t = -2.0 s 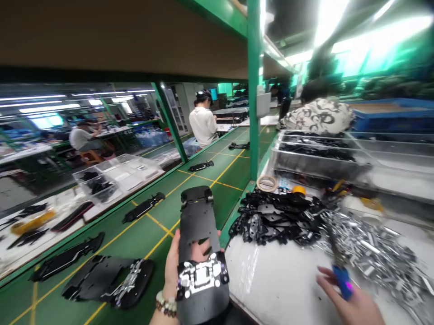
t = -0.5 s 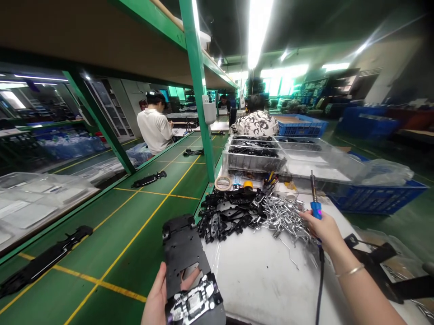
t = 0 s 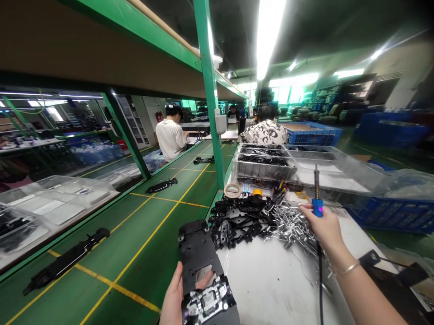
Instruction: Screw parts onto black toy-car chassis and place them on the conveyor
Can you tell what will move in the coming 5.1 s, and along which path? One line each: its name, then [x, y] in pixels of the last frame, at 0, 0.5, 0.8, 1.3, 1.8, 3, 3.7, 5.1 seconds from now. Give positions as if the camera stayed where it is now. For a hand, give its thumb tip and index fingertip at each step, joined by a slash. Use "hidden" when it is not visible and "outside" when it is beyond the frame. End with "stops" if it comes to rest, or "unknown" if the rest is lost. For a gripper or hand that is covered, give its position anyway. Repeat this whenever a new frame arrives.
blue-handled soldering iron: [317, 204] [314, 223] [275, 251] [260, 252] [255, 261] [269, 244] [269, 226] hidden
black toy-car chassis: [203, 275] [208, 270] [215, 239] [222, 241] [222, 242] [232, 241] [203, 227] [182, 220]
small chrome pipe part: hidden [294, 231] [251, 257] [243, 257] [238, 259] [246, 250] hidden hidden
left hand: [183, 266]/[197, 253] [193, 252]/[206, 245] [204, 224]/[217, 223] [211, 226]/[224, 223] [220, 231]/[222, 227] [229, 223]/[231, 221] [183, 216]/[194, 217] [161, 215]/[179, 214]
right hand: [299, 209]/[303, 212] [291, 229]/[295, 230] [256, 263]/[259, 258] [242, 267]/[246, 260] [242, 274]/[243, 270] [260, 265]/[254, 252] [254, 236]/[258, 235] unknown

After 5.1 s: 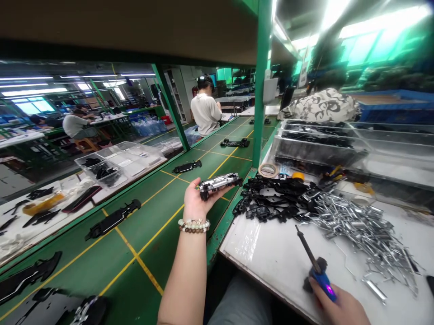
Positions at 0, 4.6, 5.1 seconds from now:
blue-handled soldering iron: hidden [338, 213] [360, 217]
black toy-car chassis: [218, 185] [272, 201] [284, 261]
left hand: [202, 177]/[216, 180] [250, 195]/[259, 194] [309, 255]/[313, 226]

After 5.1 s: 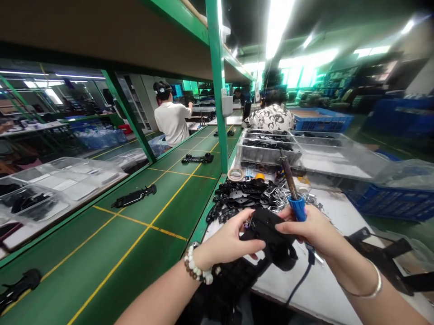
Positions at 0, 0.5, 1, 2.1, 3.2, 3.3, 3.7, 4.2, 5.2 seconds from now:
blue-handled soldering iron: [296, 204] [298, 229] [299, 256] [298, 256] [296, 249] [295, 249] [297, 247] [298, 247] [313, 250]
black toy-car chassis: [250, 255] [245, 249] [239, 236] stops
left hand: [265, 243]/[267, 218] [258, 233]/[257, 212] [254, 230]/[252, 207] [250, 226]/[248, 203] [248, 223]/[245, 202] stops

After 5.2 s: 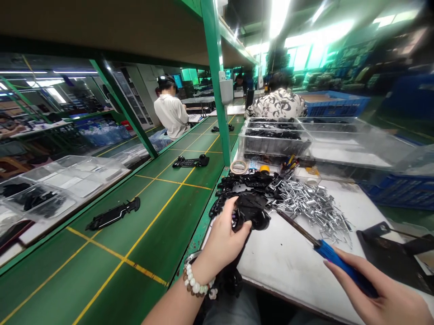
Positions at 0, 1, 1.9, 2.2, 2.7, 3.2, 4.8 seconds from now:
blue-handled soldering iron: [323, 249] hidden [298, 250] [299, 259] [292, 255] [323, 262] hidden
black toy-car chassis: [241, 237] [240, 237] [239, 242] [239, 251] [243, 251] [255, 238] [227, 198]
left hand: [248, 222]/[245, 199] [248, 222]/[243, 199] [248, 221]/[243, 198] [244, 210]/[233, 193] [244, 209]/[234, 194] [224, 200]/[214, 194] [231, 209]/[212, 206]

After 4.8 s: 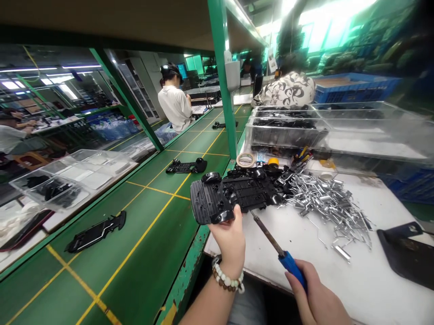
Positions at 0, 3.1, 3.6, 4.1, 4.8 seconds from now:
blue-handled soldering iron: hidden hidden hidden [323, 262] [303, 253]
black toy-car chassis: [234, 194] [98, 312] stops
black toy-car chassis: [186, 166] [164, 221] [193, 213] [247, 226] [252, 226]
small chrome pipe part: hidden hidden hidden [279, 253] [265, 237]
left hand: [238, 205]/[217, 201] [162, 209]/[158, 208] [182, 188]/[206, 189] [230, 196]/[249, 202] [235, 196]/[253, 206]

